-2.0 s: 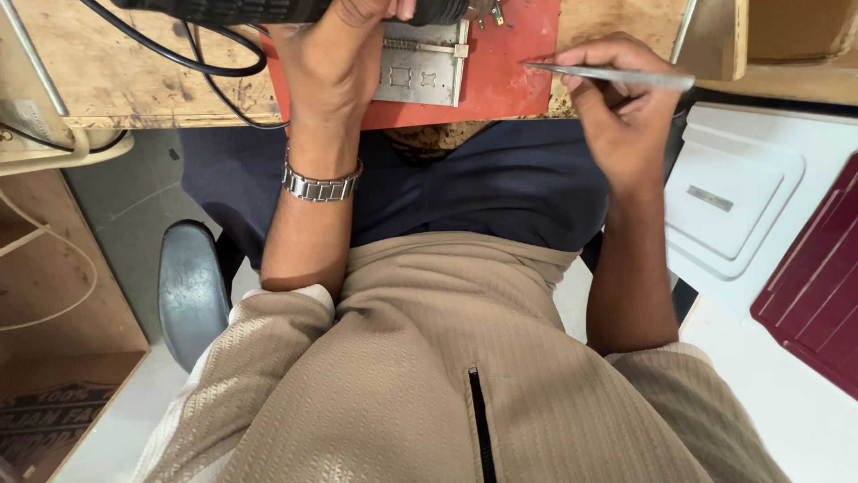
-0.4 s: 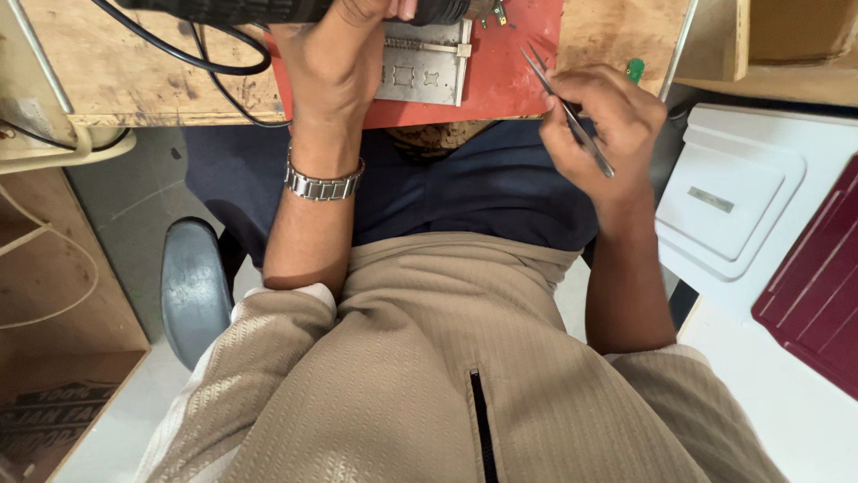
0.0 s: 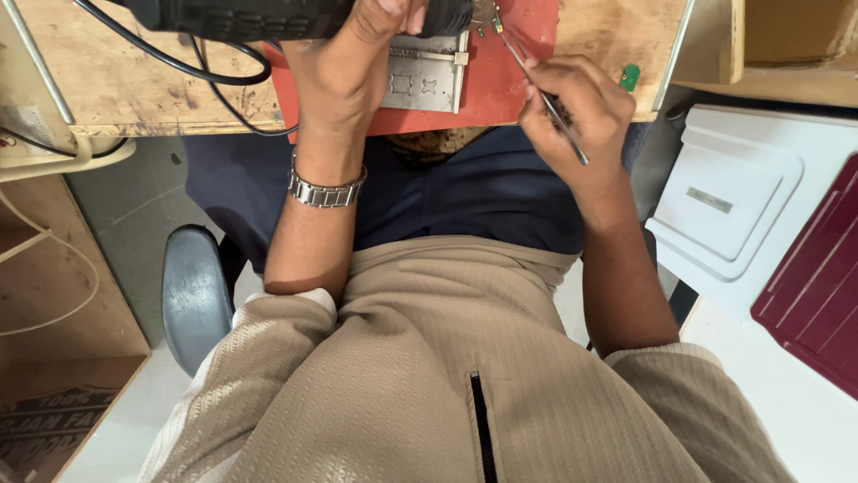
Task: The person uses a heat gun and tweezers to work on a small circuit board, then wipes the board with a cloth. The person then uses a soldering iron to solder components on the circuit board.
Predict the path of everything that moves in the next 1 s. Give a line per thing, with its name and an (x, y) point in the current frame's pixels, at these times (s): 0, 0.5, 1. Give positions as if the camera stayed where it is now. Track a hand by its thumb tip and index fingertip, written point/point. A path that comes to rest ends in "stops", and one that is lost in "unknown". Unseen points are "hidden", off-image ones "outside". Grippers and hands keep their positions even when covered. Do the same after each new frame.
metal tweezers: (544, 98) (567, 87) (533, 89)
right hand: (534, 85)/(540, 70) (551, 67)/(557, 54) (526, 76)/(529, 65)

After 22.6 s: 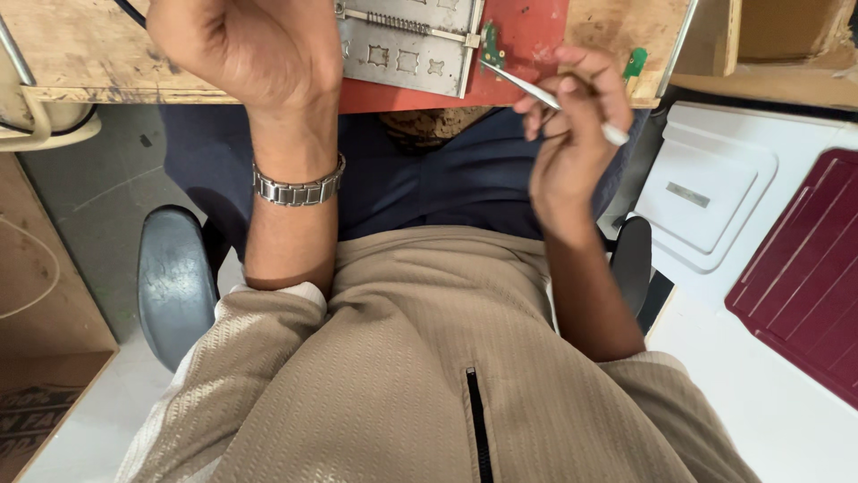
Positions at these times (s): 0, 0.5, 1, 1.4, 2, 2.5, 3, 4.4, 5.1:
black heat gun: hidden hidden (329, 10) outside outside outside (293, 1) (296, 7) (304, 3)
metal tweezers: (552, 101) (566, 87) (621, 106) (535, 121) (520, 125) (520, 118) (520, 115) (538, 115) (526, 114)
right hand: (571, 78)/(559, 55) (620, 57)/(549, 60) (611, 79)/(603, 69) (524, 108)/(533, 93) (510, 112)/(524, 99) (510, 106)/(524, 93) (512, 102)/(519, 99) (534, 98)/(533, 95) (516, 99)/(527, 89)

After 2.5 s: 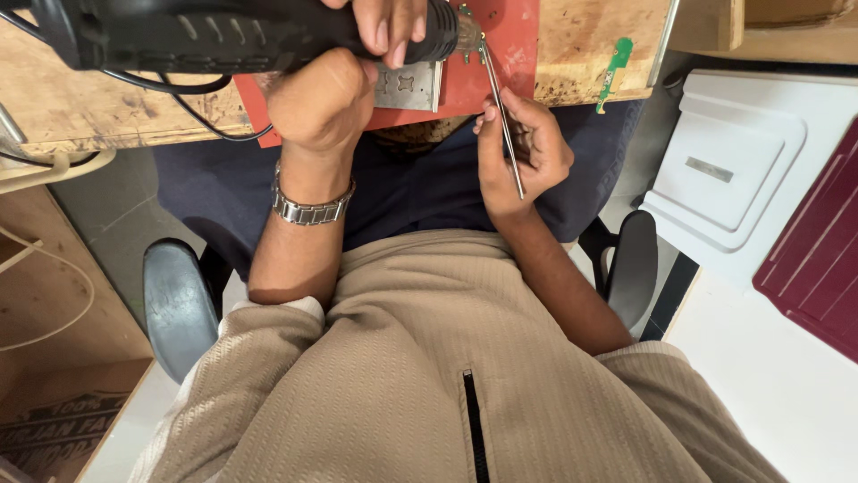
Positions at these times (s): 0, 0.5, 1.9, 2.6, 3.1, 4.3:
black heat gun: (248, 32) (250, 36) (253, 41) (259, 37) (258, 35) (266, 28)
metal tweezers: (503, 118) (503, 115) (521, 112) (509, 113) (503, 112) (512, 113)
left hand: (373, 77)/outside (378, 77)/outside (379, 78)/(354, 4) (384, 70)/(371, 20) (384, 68)/(384, 37) (385, 66)/(369, 12)
right hand: (492, 107)/(504, 92) (494, 102)/(500, 98) (514, 96)/(514, 92) (497, 99)/(507, 88) (491, 96)/(500, 84) (500, 99)/(509, 91)

